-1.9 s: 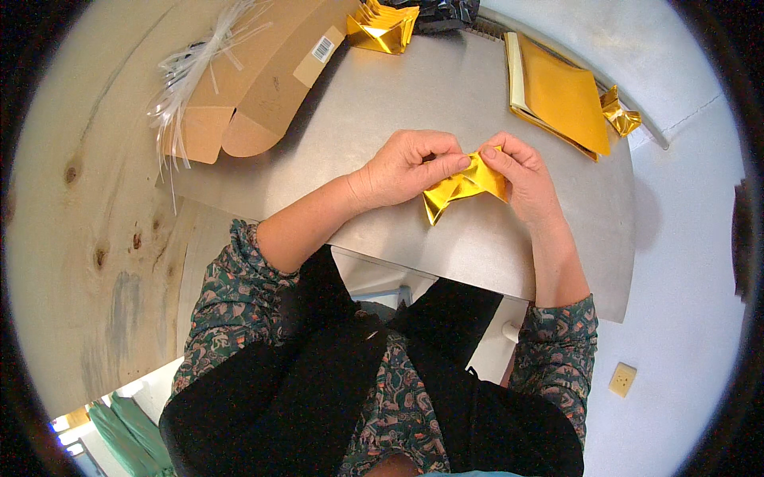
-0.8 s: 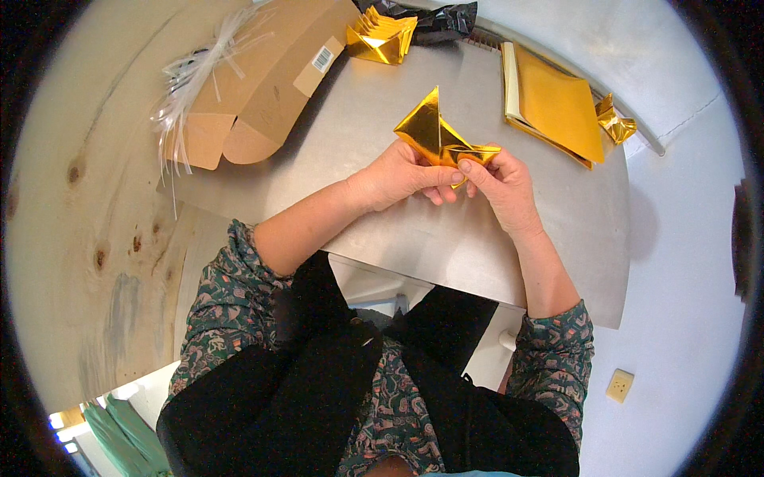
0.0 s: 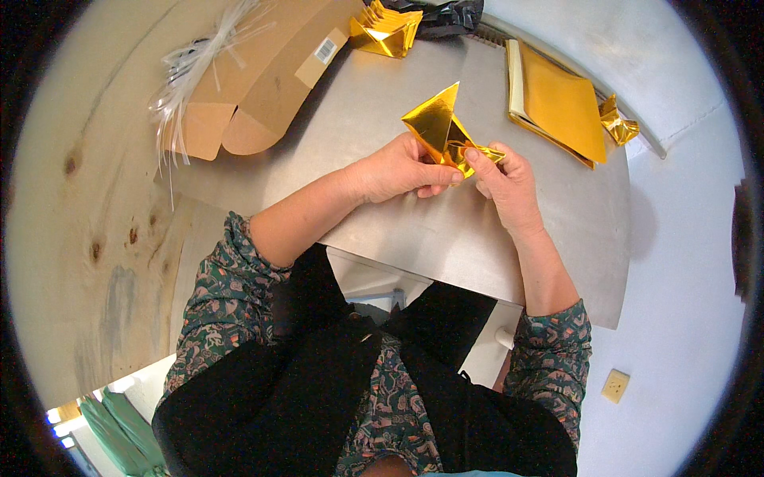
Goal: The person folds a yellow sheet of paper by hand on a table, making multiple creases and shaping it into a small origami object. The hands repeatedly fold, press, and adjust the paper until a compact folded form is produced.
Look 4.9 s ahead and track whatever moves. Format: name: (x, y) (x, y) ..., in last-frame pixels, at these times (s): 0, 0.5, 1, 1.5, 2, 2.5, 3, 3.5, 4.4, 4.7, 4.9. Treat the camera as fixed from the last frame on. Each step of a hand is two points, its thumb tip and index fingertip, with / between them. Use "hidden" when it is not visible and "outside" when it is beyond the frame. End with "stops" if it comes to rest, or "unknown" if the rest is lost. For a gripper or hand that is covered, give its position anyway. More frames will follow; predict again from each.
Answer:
folded gold foil paper: (449, 136) (439, 127) (453, 132) (451, 138) (451, 139) (452, 134) (468, 153) (479, 167) (472, 122) stops
left hand: (463, 177)/(461, 173) (456, 158)/(456, 159) (432, 108)/(440, 113) (431, 106)/(422, 128) (426, 101)/(424, 125) (449, 132)/(440, 113) (448, 139)/(451, 139) (452, 133)/(465, 141) (427, 102)/(444, 120) (428, 106)/(446, 123) (431, 110)/(447, 125)
right hand: (468, 152)/(476, 171) (499, 140)/(492, 153) (480, 147)/(478, 156) (470, 149)/(467, 153) (477, 146)/(477, 152) (486, 148)/(489, 144) (489, 159)/(490, 139) (498, 149)/(502, 154) (503, 136)/(491, 143) (509, 134)/(496, 144) (509, 135)/(497, 144)

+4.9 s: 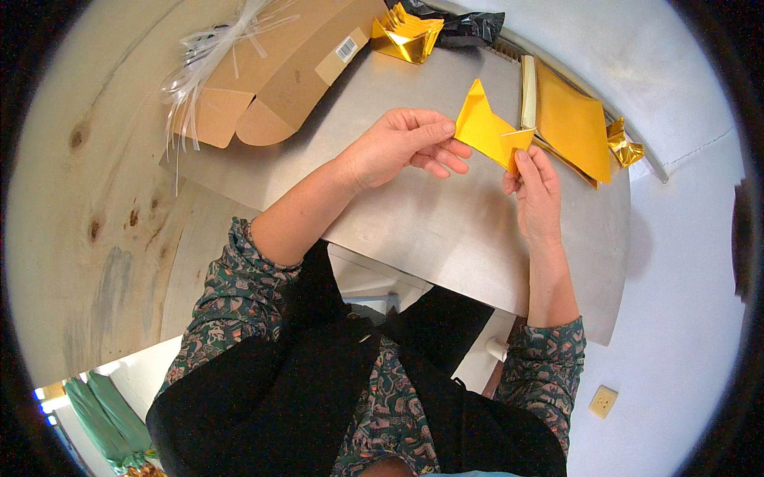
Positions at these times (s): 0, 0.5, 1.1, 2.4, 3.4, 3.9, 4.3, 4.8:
folded gold foil paper: (492, 131) (489, 135) (490, 136) (485, 152) (440, 173) (432, 174) (423, 178) (419, 181)
left hand: (449, 120)/(463, 135) (449, 129)/(449, 145) (453, 131)/(450, 146) (466, 164)/(468, 143) (410, 183)/(407, 148) (403, 240)/(421, 175) (394, 254)/(406, 193) (390, 255)/(392, 202)
right hand: (521, 150)/(509, 158) (516, 152)/(510, 157) (517, 151)/(513, 156) (486, 167)/(476, 158) (477, 189)/(484, 160) (449, 241)/(448, 191) (441, 246)/(439, 195) (435, 236)/(435, 178)

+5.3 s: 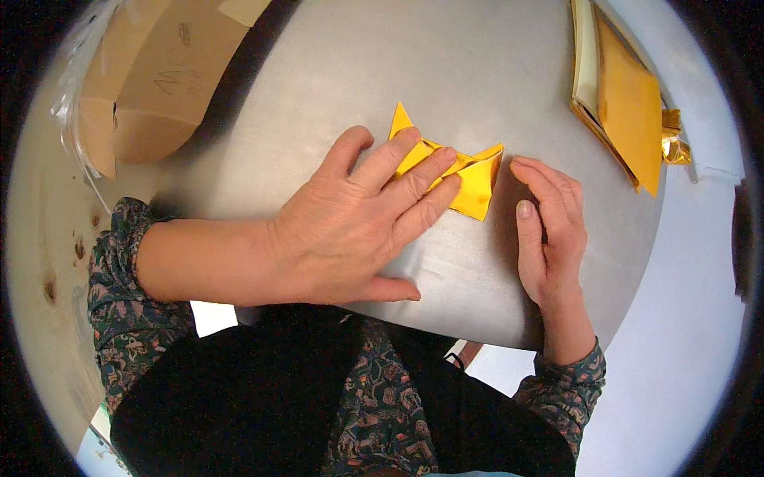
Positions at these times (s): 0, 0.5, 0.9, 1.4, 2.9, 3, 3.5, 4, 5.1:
folded gold foil paper: (446, 171) (443, 176) (442, 176) (436, 176) (441, 180) (441, 180) (436, 180) (435, 178) (447, 200)
left hand: (402, 288)/(450, 185) (386, 293)/(458, 203) (388, 295)/(452, 199) (381, 297)/(451, 201) (389, 301)/(450, 182) (388, 302)/(447, 183) (391, 302)/(436, 185) (391, 295)/(428, 186) (402, 230)/(425, 189)
right hand: (521, 204)/(518, 167) (494, 218)/(494, 168) (493, 220)/(495, 168) (465, 249)/(467, 183) (479, 253)/(470, 199) (478, 252)/(470, 205) (473, 243)/(465, 205) (472, 241)/(460, 212) (477, 235)/(479, 199)

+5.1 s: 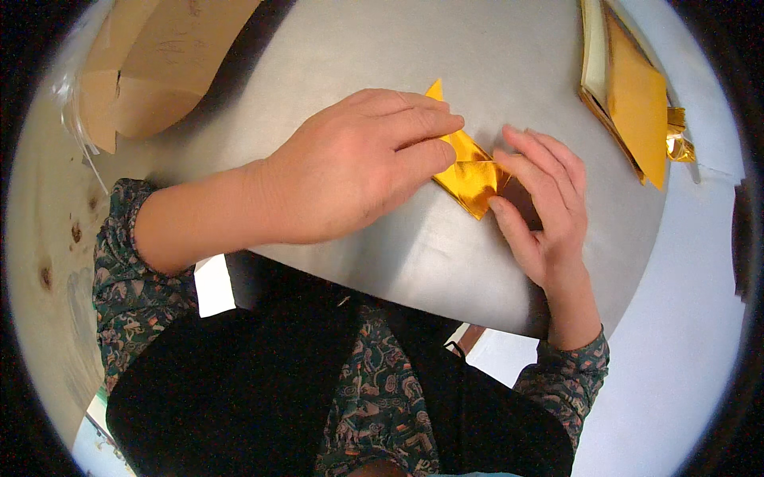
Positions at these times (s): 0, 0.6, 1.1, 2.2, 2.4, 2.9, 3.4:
folded gold foil paper: (464, 161) (562, 114) (566, 104) (627, 71) (608, 101) (633, 127) (605, 163)
left hand: (418, 187)/(445, 147) (563, 73)/(538, 70) (598, 57)/(576, 70) (609, 84)/(602, 71) (592, 99)/(591, 89) (621, 120)/(612, 96) (606, 150)/(607, 125)
right hand: (491, 201)/(495, 163) (557, 156)/(567, 147) (557, 142)/(561, 136) (657, 134)/(645, 129) (653, 137)/(647, 128) (643, 147)/(666, 137) (612, 149)/(631, 146)

